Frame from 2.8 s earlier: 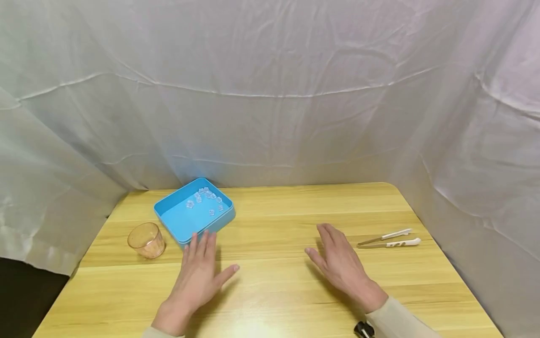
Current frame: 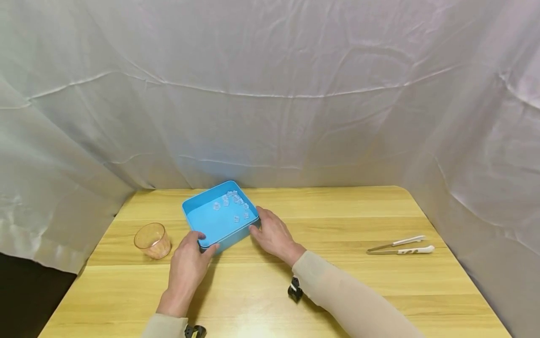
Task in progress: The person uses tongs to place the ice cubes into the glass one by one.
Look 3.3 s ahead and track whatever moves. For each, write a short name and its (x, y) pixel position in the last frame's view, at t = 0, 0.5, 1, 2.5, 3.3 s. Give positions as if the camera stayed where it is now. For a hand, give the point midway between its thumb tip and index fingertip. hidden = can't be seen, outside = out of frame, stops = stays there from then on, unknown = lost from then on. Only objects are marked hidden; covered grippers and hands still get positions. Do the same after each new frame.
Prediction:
blue square tray: (221, 217) (226, 218) (237, 218) (273, 221) (288, 224)
left hand: (211, 241) (208, 234) (217, 234) (249, 233) (263, 232)
right hand: (255, 215) (259, 218) (269, 221) (303, 232) (318, 237)

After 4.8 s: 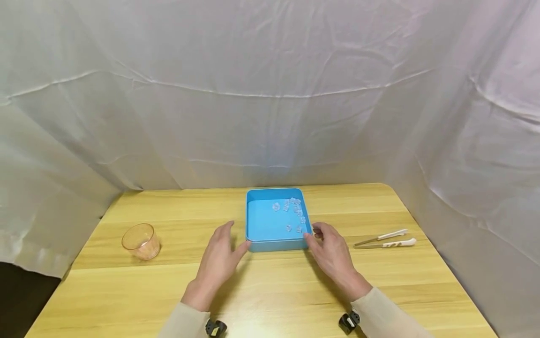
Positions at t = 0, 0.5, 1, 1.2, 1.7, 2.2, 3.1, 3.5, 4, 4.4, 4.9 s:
amber drinking glass: (142, 242) (142, 242) (142, 242) (142, 242) (142, 242) (143, 241) (154, 244) (155, 245) stops
left hand: (241, 231) (202, 238) (157, 235) (148, 230) (140, 233) (143, 236) (153, 240) (154, 239) (155, 239) stops
right hand: (311, 230) (325, 232) (332, 236) (332, 236) (333, 238) (333, 240) (360, 243) (369, 249) stops

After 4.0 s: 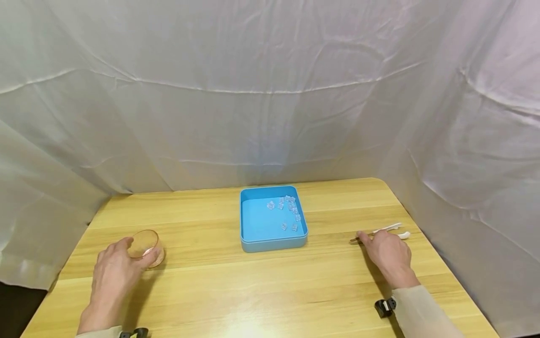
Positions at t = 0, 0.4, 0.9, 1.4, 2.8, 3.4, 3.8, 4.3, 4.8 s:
amber drinking glass: (147, 249) (147, 249) (150, 249) (164, 254) (223, 276) (249, 279) (262, 275) (264, 268) (265, 268)
left hand: (147, 244) (147, 243) (151, 244) (166, 249) (226, 275) (252, 278) (265, 275) (266, 267) (270, 267)

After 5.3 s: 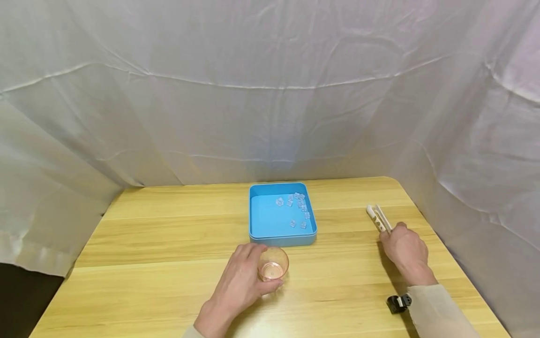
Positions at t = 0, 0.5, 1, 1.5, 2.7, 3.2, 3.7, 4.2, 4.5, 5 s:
white-tipped metal tongs: (386, 227) (378, 219) (358, 213) (343, 217) (322, 222) (317, 227) (315, 229) stops
right hand: (393, 236) (386, 226) (363, 220) (351, 223) (332, 229) (327, 233) (324, 235) stops

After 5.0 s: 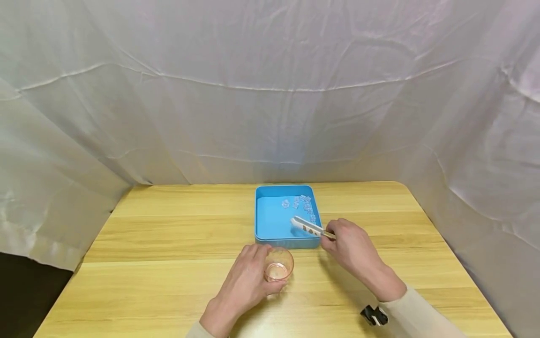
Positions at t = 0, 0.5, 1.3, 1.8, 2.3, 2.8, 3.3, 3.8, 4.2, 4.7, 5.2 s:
white-tipped metal tongs: (318, 232) (313, 241) (306, 262) (305, 262) (305, 262) (305, 262) (305, 262) (313, 247) (321, 227) (329, 219) (327, 225)
clear ice cube: (294, 220) (286, 227) (276, 250) (276, 251) (273, 266) stops
right hand: (328, 238) (326, 249) (319, 269) (319, 270) (319, 269) (319, 270) (320, 270) (327, 255) (334, 235) (341, 227) (339, 231)

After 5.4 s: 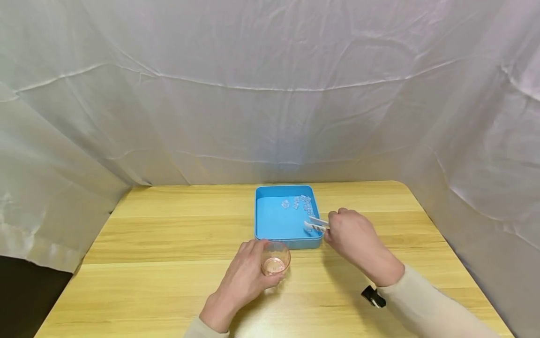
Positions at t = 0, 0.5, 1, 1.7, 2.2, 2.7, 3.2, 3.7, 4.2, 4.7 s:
white-tipped metal tongs: (325, 225) (320, 227) (319, 227) (319, 231) (320, 230) (310, 243) (304, 258) stops
clear ice cube: (309, 229) (309, 229) (309, 229) (303, 228) (297, 221) (283, 231) (276, 248) (275, 250) (276, 251) (276, 266)
right hand: (336, 232) (330, 233) (330, 232) (331, 236) (331, 236) (323, 250) (318, 266) stops

